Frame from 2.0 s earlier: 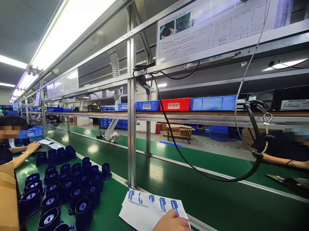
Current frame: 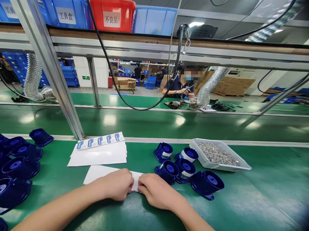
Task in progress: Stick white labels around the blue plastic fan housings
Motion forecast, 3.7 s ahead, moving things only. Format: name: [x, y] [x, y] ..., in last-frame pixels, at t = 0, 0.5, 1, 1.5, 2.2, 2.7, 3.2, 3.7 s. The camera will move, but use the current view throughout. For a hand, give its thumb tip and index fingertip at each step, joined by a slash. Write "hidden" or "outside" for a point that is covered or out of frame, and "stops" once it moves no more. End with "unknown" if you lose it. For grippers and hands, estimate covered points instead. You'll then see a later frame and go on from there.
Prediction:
strip of white and blue labels: [114, 178] [116, 177] [125, 176] [127, 174] [128, 182] [125, 181] stops
left hand: [129, 189]/[126, 194] [128, 185]/[127, 189] [122, 184]/[122, 185] [123, 179]/[123, 179] [119, 191]/[118, 194] [110, 195]/[112, 190] [110, 183]/[110, 188] [104, 182]/[105, 187]
right hand: [140, 187]/[143, 193] [141, 185]/[145, 192] [147, 183]/[151, 191] [139, 179]/[138, 184] [145, 189]/[148, 197] [144, 188]/[149, 196] stops

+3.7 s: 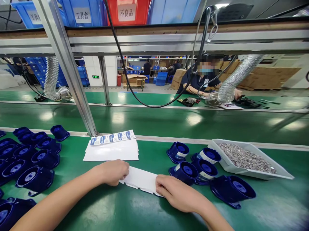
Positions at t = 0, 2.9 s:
left hand: [118, 178]/[119, 183] [125, 170]/[118, 173]
right hand: [157, 186]/[164, 194] [156, 177]/[155, 176]

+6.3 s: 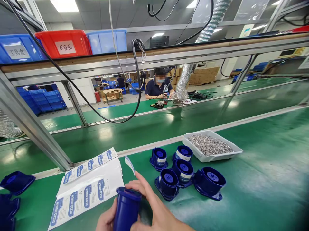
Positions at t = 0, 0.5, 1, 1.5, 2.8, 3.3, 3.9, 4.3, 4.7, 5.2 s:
blue plastic fan housing: [127, 210] [134, 217] [125, 203] [117, 199] [122, 205] stops
white and blue sticker label: [130, 166] [133, 158] [125, 169] [139, 179] [131, 208] stops
right hand: [133, 227]/[134, 173] [137, 199]/[136, 167] outside/[128, 176] [146, 189]/[148, 179] [134, 200]/[142, 208] stops

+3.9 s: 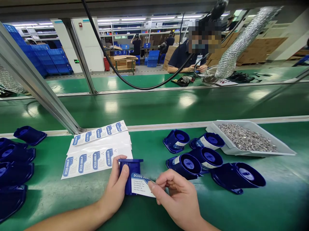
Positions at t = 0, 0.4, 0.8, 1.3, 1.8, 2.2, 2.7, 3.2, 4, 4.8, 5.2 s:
blue plastic fan housing: [131, 176] [131, 177] [131, 177] [131, 177] [131, 177] [131, 177] [132, 177] [131, 177] [131, 177] [138, 183] [135, 166]
white and blue sticker label: [143, 185] [143, 185] [143, 186] [143, 185] [143, 184] [143, 184] [143, 183] [143, 183] [142, 181] [147, 190] [145, 166]
left hand: [126, 162]/[126, 161] [125, 163]/[126, 161] [125, 162]/[126, 161] [125, 163]/[126, 161] [125, 163]/[126, 161] [126, 163]/[126, 161] [125, 163]/[126, 161] [125, 163]/[126, 161] [125, 163]/[126, 161] [130, 170]/[131, 164] [125, 164]/[120, 156]
right hand: [150, 180]/[156, 188] [150, 180]/[156, 189] [149, 181]/[154, 188] [149, 179]/[155, 187] [148, 179]/[155, 187] [148, 179]/[155, 187] [149, 179]/[155, 188] [149, 179]/[155, 187] [146, 177]/[152, 182] [138, 190]/[138, 164] [135, 209]/[143, 155]

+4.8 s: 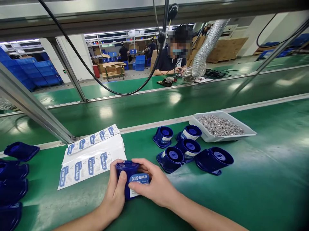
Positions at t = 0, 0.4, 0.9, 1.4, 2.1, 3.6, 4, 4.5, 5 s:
blue plastic fan housing: [130, 180] [127, 164] [128, 171] [127, 173] [127, 177] [127, 180] [127, 180] [126, 182] [126, 183]
white and blue sticker label: [139, 184] [135, 163] [133, 169] [131, 171] [131, 180] [131, 178] [132, 178] [131, 185] [129, 187]
left hand: [122, 169]/[124, 164] [117, 164]/[113, 157] [126, 179]/[122, 154] [124, 182]/[124, 162] [125, 185]/[124, 166] [131, 188]/[127, 175] [131, 186]/[126, 176] [128, 174]/[123, 163] [127, 168]/[122, 159]
right hand: [130, 185]/[130, 162] [128, 201]/[133, 153] [133, 190]/[129, 158] [132, 191]/[127, 160] [132, 196]/[127, 166] [132, 196]/[125, 167] [132, 192]/[127, 168] [128, 187]/[128, 175] [129, 178]/[128, 177]

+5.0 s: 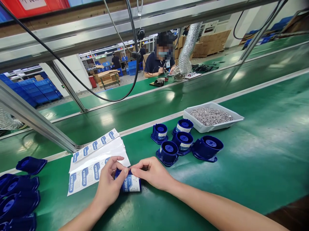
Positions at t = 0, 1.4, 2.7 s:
blue plastic fan housing: [128, 180] [132, 171] [128, 179]
left hand: [128, 166]/[123, 160] [136, 181]/[127, 165] [131, 203]/[119, 160]
right hand: [129, 174]/[130, 175] [128, 189]/[130, 153] [139, 213]/[126, 156]

